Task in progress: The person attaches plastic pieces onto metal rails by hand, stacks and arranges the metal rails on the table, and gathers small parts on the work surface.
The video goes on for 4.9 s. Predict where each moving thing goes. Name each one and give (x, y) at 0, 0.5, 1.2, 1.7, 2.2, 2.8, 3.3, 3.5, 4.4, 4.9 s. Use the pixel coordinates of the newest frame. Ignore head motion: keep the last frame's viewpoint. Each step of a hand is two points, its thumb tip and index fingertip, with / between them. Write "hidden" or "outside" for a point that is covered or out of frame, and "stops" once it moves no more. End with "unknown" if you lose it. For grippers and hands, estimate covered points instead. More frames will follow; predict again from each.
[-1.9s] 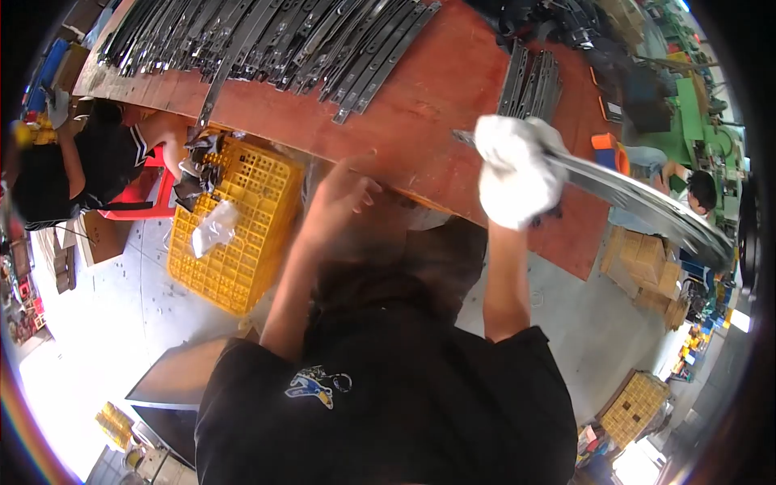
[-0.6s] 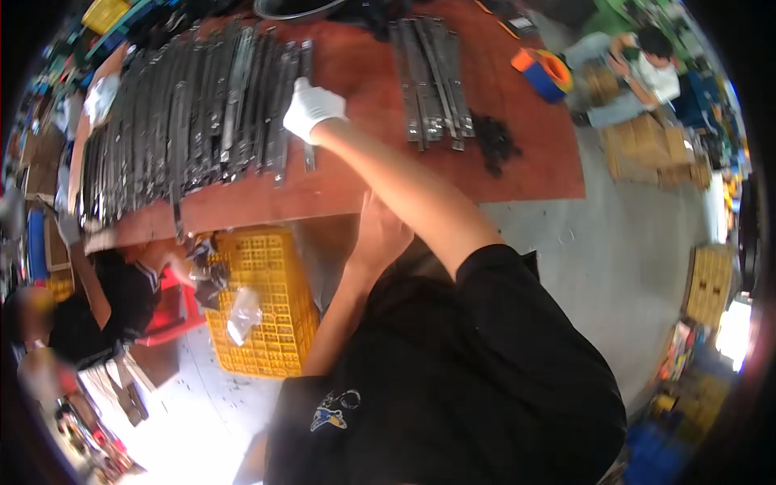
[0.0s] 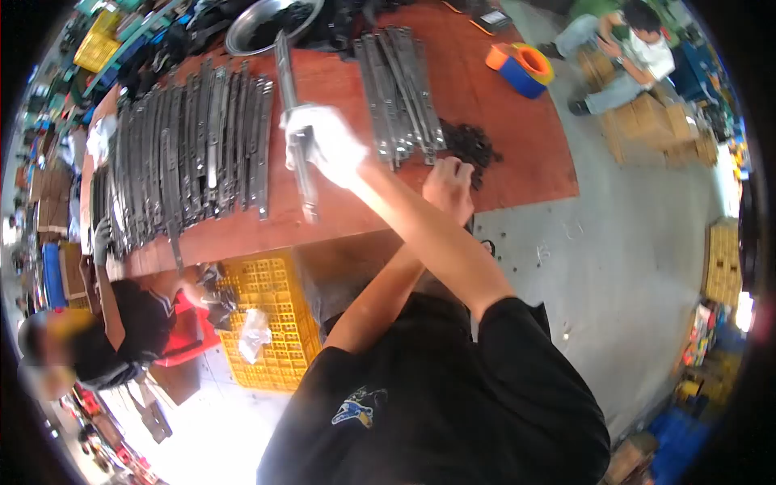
metal slide rail: (295, 126) (468, 181) (507, 199) (490, 199) (389, 138) (397, 65) (347, 96) stops
metal slide rail: hidden (263, 149) (263, 149) (263, 149) (263, 149) (263, 149) (263, 152) (268, 153) (452, 146) (493, 206)
small black plastic piece: hidden hidden hidden hidden hidden hidden hidden hidden (436, 224) (370, 244)
left hand: (467, 181)/(469, 171) (466, 182)/(469, 169) (400, 207)/(395, 204) (389, 211)/(386, 221) (315, 256)/(313, 247) (352, 298)/(354, 298) (370, 273)/(371, 271) (383, 265)/(387, 255) (422, 229)/(425, 222) (362, 249)/(352, 243)
right hand: (292, 116)/(288, 117) (580, 116)/(543, 169) (580, 154)/(553, 201) (558, 156)/(531, 204) (336, 132)/(351, 161) (384, 83)/(393, 64) (257, 156)/(267, 123) (255, 154)/(274, 123) (522, 95)/(488, 139) (562, 153)/(534, 206)

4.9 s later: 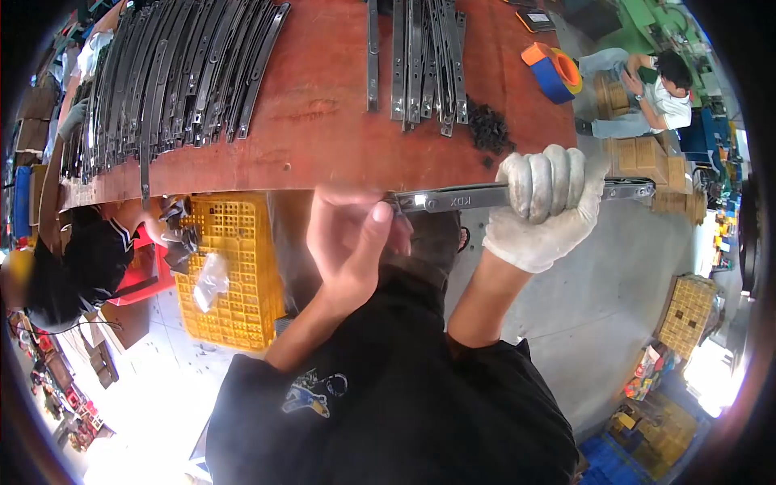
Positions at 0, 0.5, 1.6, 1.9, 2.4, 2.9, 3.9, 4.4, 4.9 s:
metal slide rail: (527, 194) (508, 193) (405, 23) hidden hidden hidden hidden hidden hidden
metal slide rail: hidden hidden hidden hidden (225, 64) (263, 45) (588, 187) (588, 213) (539, 213)
small black plastic piece: (390, 202) (371, 207) hidden hidden hidden hidden hidden hidden hidden
left hand: (380, 206)/(367, 196) (360, 210)/(349, 209) (275, 228)/(274, 194) (279, 223)/(279, 193) (345, 232)/(356, 215) (341, 208)/(349, 194) (477, 201)/(479, 185) (439, 193)/(451, 190) (409, 197)/(411, 187)
right hand: (610, 165)/(573, 206) (597, 157)/(561, 204) (390, 32)/(396, 5) (337, 45)/(343, 47) (196, 79)/(237, 36) (249, 60)/(250, 62) (584, 224)/(546, 229) (615, 199)/(585, 228) (586, 186)/(557, 228)

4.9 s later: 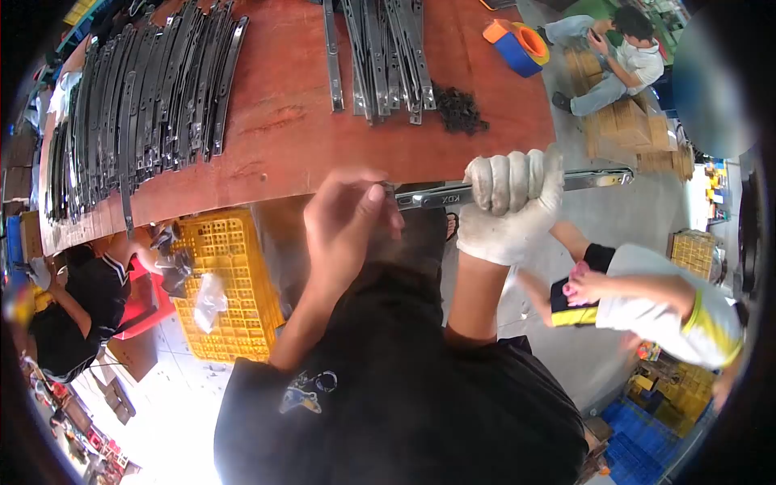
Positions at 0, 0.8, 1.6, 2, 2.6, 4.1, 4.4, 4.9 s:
metal slide rail: (515, 187) (483, 161) (432, 133) (389, 62) hidden hidden hidden hidden
metal slide rail: hidden hidden hidden hidden (203, 85) (415, 110) (566, 150) (634, 191)
small black plastic piece: (387, 190) (364, 186) hidden hidden hidden hidden hidden hidden
left hand: (380, 189)/(381, 179) (356, 188)/(350, 187) (277, 202)/(287, 188) (275, 227)/(283, 212) (345, 213)/(346, 198) (490, 120)/(493, 101) (466, 103)/(469, 91) (472, 93)/(476, 81)
right hand: (561, 152)/(536, 199) (513, 123)/(495, 167) (360, 137)/(376, 155) (374, 64)/(381, 36) (190, 125)/(212, 68) (444, 165)/(395, 149) (567, 193)/(530, 183) (649, 205)/(626, 200)

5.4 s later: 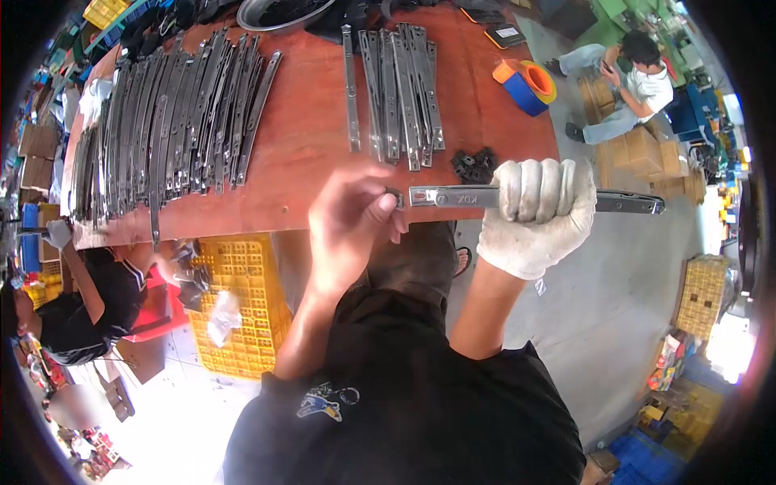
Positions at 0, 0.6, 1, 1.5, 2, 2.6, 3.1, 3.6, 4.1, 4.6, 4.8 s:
metal slide rail: (536, 199) (488, 203) (469, 203) (344, 142) (314, 140) (389, 89) hidden hidden hidden hidden hidden
metal slide rail: hidden hidden hidden hidden hidden hidden hidden (246, 116) (253, 107) (330, 99) (468, 146)
small black plastic piece: (394, 198) (336, 213) (335, 219) hidden hidden hidden hidden hidden hidden hidden hidden
left hand: (394, 201)/(392, 176) (334, 227)/(332, 213) (327, 219)/(322, 223) (269, 218)/(263, 201) (249, 248)/(250, 234) (299, 234)/(303, 221) (274, 157)/(274, 138) (300, 275)/(304, 265) (452, 196)/(459, 178) (454, 178)/(461, 164) (443, 177)/(446, 162)
right hand: (589, 168)/(569, 212) (549, 159)/(529, 214) (530, 155)/(510, 211) (298, 139)/(322, 165) (271, 175)/(279, 185) (387, 86)/(384, 67) (482, 169)/(469, 163) (233, 129)/(258, 97) (253, 145)/(250, 145) (339, 159)/(325, 178) (483, 180)/(428, 199)

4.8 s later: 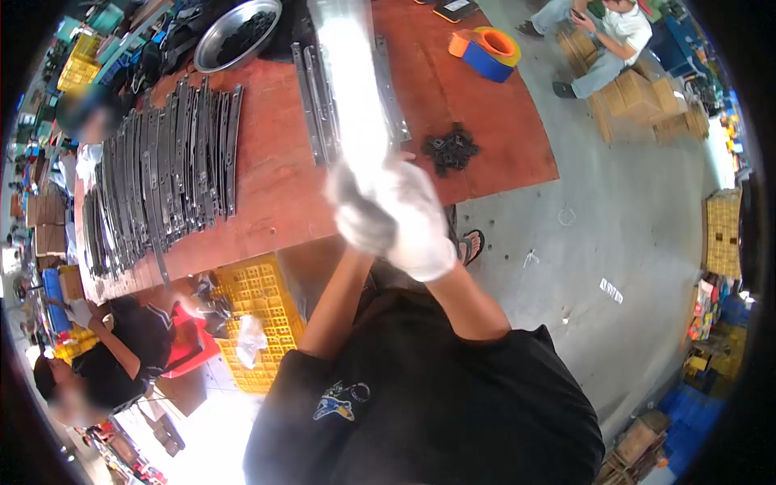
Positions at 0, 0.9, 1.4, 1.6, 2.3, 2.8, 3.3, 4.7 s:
metal slide rail: (361, 139) (279, 203) (268, 204) (257, 219) (278, 148) (353, 90) hidden hidden
bundle of metal rails: (349, 97) (349, 97) (349, 97) (349, 97) (349, 97) (349, 97) (341, 102) (309, 132)
small black plastic piece: hidden (221, 273) (227, 267) (236, 258) hidden hidden hidden hidden
left hand: (405, 168)/(403, 152) (217, 277)/(215, 268) (224, 271)/(222, 271) (232, 260)/(228, 262) (237, 258)/(245, 247) (298, 137)/(286, 128) (335, 87)/(296, 95) (338, 117)/(284, 109)
right hand: (380, 169)/(340, 201) (272, 118)/(294, 195) (260, 129)/(277, 194) (245, 170)/(265, 215) (249, 188)/(265, 192) (348, 92)/(360, 84) (355, 87)/(369, 87) (361, 150)/(334, 153)

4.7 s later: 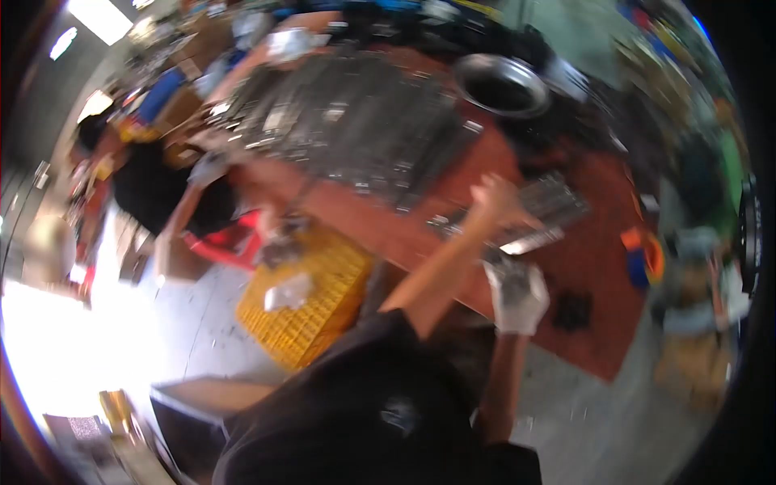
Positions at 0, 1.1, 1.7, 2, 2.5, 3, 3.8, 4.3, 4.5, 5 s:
bundle of metal rails: (512, 221) (525, 220) (466, 246) (429, 271) (404, 303) (387, 318) (245, 68) (245, 81) (256, 81) (265, 61)
left hand: (537, 230)/(502, 182) (520, 245)/(531, 184) (454, 275)/(468, 212) (431, 293)/(446, 234) (402, 331)/(414, 270) (384, 343)/(387, 281) (243, 78)/(239, 48) (245, 90)/(244, 71) (254, 97)/(248, 80) (218, 127)/(222, 128)
right hand: (536, 270)/(520, 255) (520, 263)/(509, 243) (430, 310)/(415, 297) (431, 294)/(418, 282) (417, 313)/(407, 293) (401, 334)/(399, 302) (247, 72)/(244, 72) (242, 79)/(238, 82) (258, 77)/(257, 81) (375, 7)/(368, 16)

